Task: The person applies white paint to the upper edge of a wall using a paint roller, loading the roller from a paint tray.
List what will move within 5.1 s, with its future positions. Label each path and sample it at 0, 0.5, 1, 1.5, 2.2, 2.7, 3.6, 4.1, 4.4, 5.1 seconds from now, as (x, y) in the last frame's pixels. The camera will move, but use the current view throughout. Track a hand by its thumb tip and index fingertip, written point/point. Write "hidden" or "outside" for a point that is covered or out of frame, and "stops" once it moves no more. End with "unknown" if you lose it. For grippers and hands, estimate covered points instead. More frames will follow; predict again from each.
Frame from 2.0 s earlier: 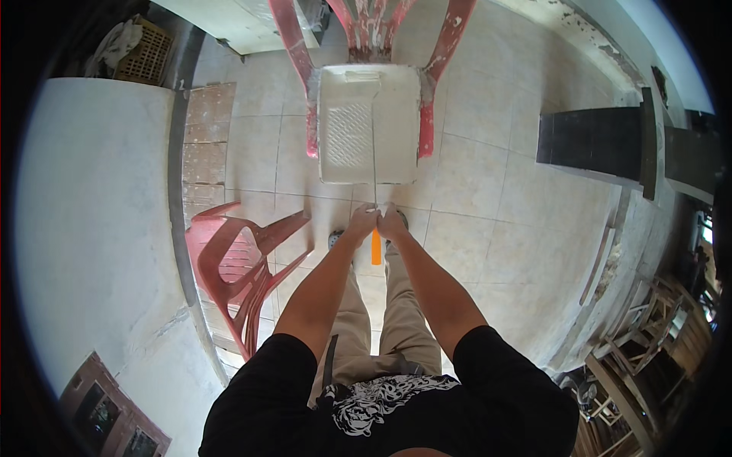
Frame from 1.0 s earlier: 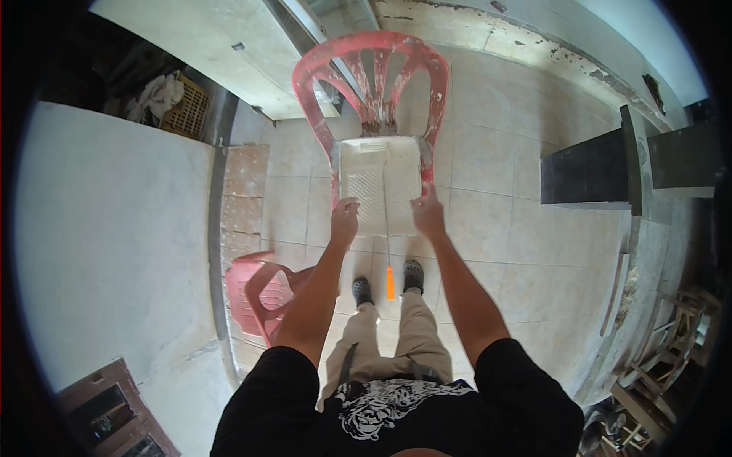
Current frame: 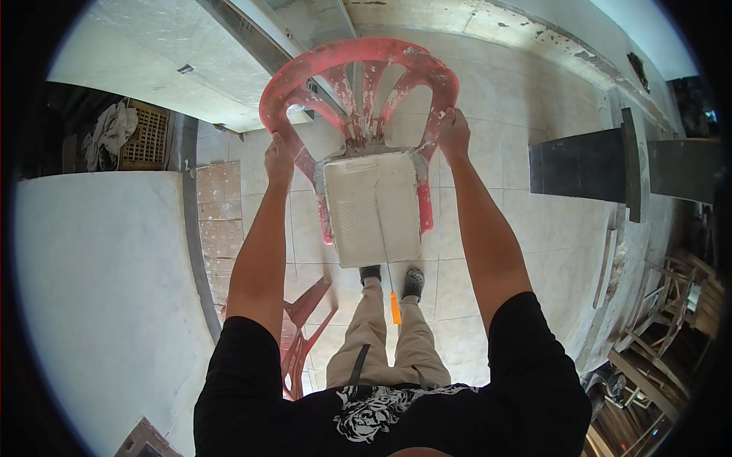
paint roller with orange handle: (383, 240) (383, 240) (383, 240) (383, 240) (383, 240) (383, 240) (483, 304) (487, 294) (477, 313) (477, 329)
paint-splattered red plastic chair: (366, 143) (404, 151) (481, 175) (527, 203) (515, 210) stops
white paint tray: (373, 210) (399, 219) (458, 232) (496, 251) (480, 251) stops
left hand: (276, 131)/(286, 138) (328, 128)/(331, 139) (474, 139)/(460, 147) (554, 179)/(540, 180) (503, 298)/(499, 288) (450, 342)/(450, 337) (468, 390)/(470, 383) (460, 410)/(462, 402) (456, 417)/(458, 409) (468, 421)/(469, 414)
right hand: (446, 109)/(443, 114) (499, 137)/(494, 139) (575, 194)/(570, 193) (604, 240)/(600, 238) (527, 296)/(540, 291) (457, 340)/(474, 330) (478, 389)/(485, 379) (481, 383)/(489, 375) (472, 407)/(470, 403) (464, 422)/(483, 409)

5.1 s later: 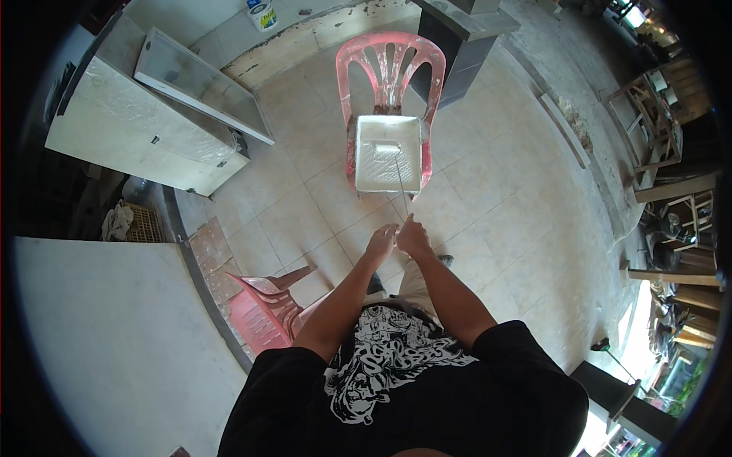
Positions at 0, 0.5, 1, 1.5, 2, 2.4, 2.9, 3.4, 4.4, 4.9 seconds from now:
paint roller with orange handle: (401, 189) (403, 177) (403, 189) (396, 173) (388, 164) (392, 173) (393, 204) (393, 175) (401, 236) (357, 234)
left hand: (393, 225)/(399, 225) (393, 218)/(399, 222) (402, 217)/(408, 220) (389, 213)/(398, 217) (376, 218)/(384, 222) (368, 218)/(378, 222) (376, 232)/(387, 237) (368, 224)/(379, 226) (395, 306)/(404, 299) (353, 367)/(358, 356)
right hand: (397, 233)/(413, 214) (399, 216)/(415, 195) (404, 235)/(418, 214) (391, 214)/(403, 197) (388, 196)/(392, 187) (393, 209)/(397, 196) (387, 252)/(399, 234) (383, 221)/(391, 208) (419, 307)/(418, 306) (380, 358)/(387, 358)

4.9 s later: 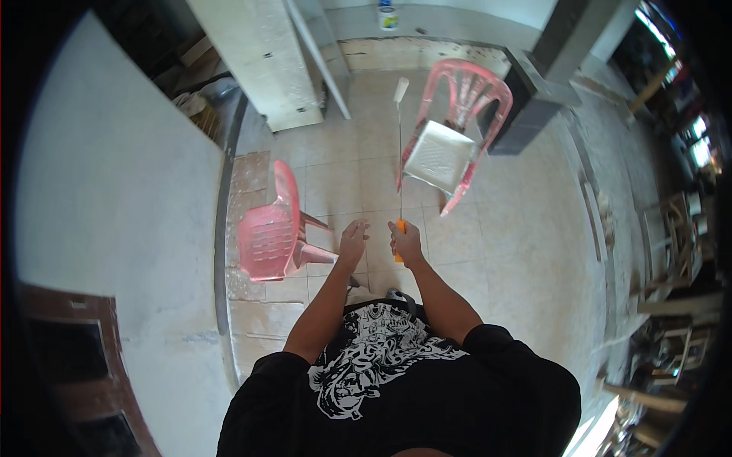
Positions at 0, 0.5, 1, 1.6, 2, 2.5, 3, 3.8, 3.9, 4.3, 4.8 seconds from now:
paint roller with orange handle: (400, 169) (270, 158) (241, 182) (257, 155) (291, 136) (268, 140) (260, 138) (224, 86) (217, 88) (205, 99) (220, 120)
red plastic chair: (277, 232) (262, 239) (254, 239) (259, 206) (285, 168) (283, 155) (270, 160) (244, 151) (244, 151) (244, 157) (253, 159)
left hand: (361, 223)/(368, 221) (282, 257)/(284, 263) (271, 259)/(274, 258) (267, 242)/(265, 242) (263, 197)/(264, 197) (246, 177)/(250, 177) (235, 179)/(240, 174) (234, 144)/(236, 137) (228, 143)/(230, 134) (220, 174)/(226, 161) (222, 186)/(226, 181)
right hand: (389, 223)/(393, 229) (299, 217)/(311, 216) (275, 218)/(276, 210) (280, 202)/(285, 197) (287, 183)/(294, 179) (265, 177)/(273, 173) (261, 178)/(268, 179) (238, 137)/(245, 138) (232, 137)/(238, 137) (215, 142)/(219, 144) (214, 167)/(218, 170)

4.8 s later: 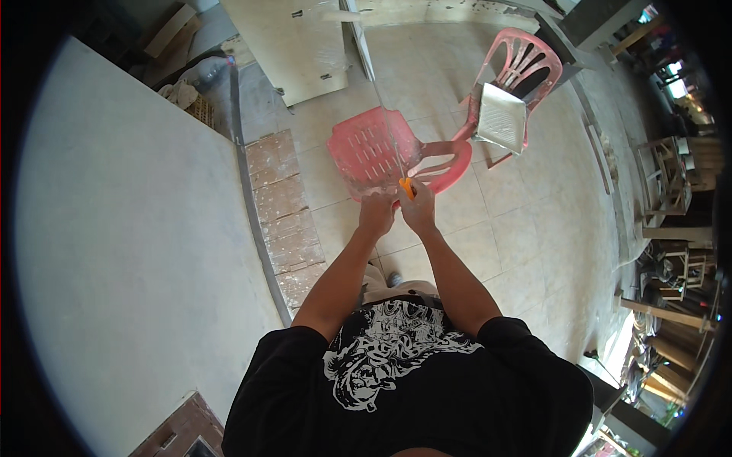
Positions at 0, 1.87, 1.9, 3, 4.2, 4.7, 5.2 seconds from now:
paint roller with orange handle: (382, 109) (218, 5) (218, 3) outside hidden hidden hidden
red plastic chair: (389, 158) (414, 175) stops
left hand: (396, 209)/(398, 201) (199, 57)/(208, 46) (195, 53)/(205, 42) outside unknown
right hand: (399, 188)/(405, 191) (212, 59)/(216, 63) (209, 56)/(213, 61) outside/(298, 8) unknown

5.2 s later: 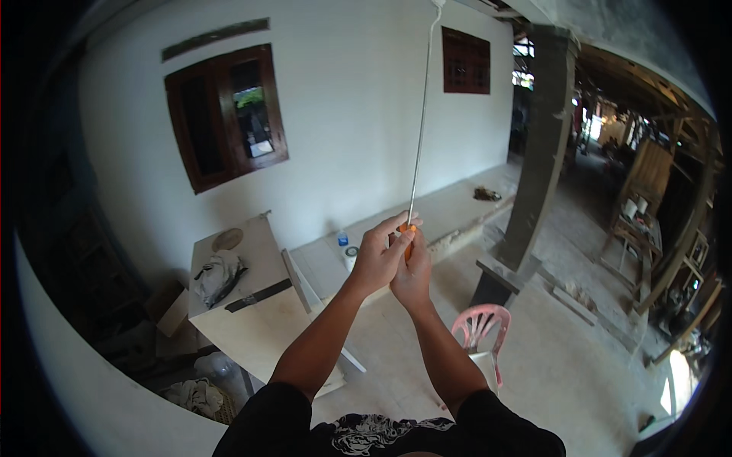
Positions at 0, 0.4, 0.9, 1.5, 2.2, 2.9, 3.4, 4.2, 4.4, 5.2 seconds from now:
paint roller with orange handle: (421, 131) (345, 78) (244, 36) (250, 75) (344, 279) (346, 391) (385, 419) outside outside outside
red plastic chair: (420, 453) (420, 453) (420, 453) (420, 453) (420, 453) (420, 453) (420, 453) (420, 453) (420, 453) outside
left hand: (411, 231)/(413, 212) (358, 191)/(362, 164) (274, 187)/(272, 145) (268, 262)/(265, 229) (357, 327)/(352, 310) (331, 419)/(335, 405) (357, 448)/(364, 438) outside outside outside
right hand: (396, 239)/(402, 226) (347, 219)/(345, 193) (278, 216)/(275, 176) (283, 247)/(289, 199) (348, 315)/(353, 307) (337, 407)/(341, 405) (365, 441)/(367, 444) outside outside outside

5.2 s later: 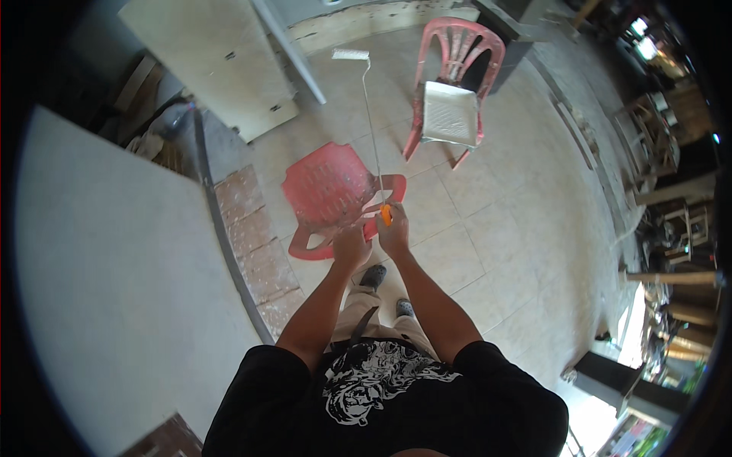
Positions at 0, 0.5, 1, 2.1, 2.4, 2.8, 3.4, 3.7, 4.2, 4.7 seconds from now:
paint roller with orange handle: (373, 137) (366, 189) (395, 241) (410, 305) (423, 305) (424, 301) (283, 260) (227, 193) (228, 186) (167, 111)
red plastic chair: (337, 200) (344, 218) (363, 251) (380, 287) (382, 290) (389, 299) (382, 264) stops
left hand: (370, 237)/(366, 224) (383, 271)/(380, 258) (412, 314)/(404, 301) (427, 357)/(420, 347) (434, 361)/(426, 347) (436, 377)/(431, 359) (318, 342)/(318, 325) (254, 279)/(260, 266) (227, 287)/(235, 272) (156, 194)/(161, 177)
right hand: (379, 214)/(384, 206) (393, 253)/(398, 250) (420, 301)/(423, 296) (436, 348)/(441, 345) (449, 351)/(453, 344) (447, 359)/(451, 354) (325, 327)/(330, 322) (257, 279)/(263, 274) (237, 278)/(243, 278) (167, 185)/(173, 185)

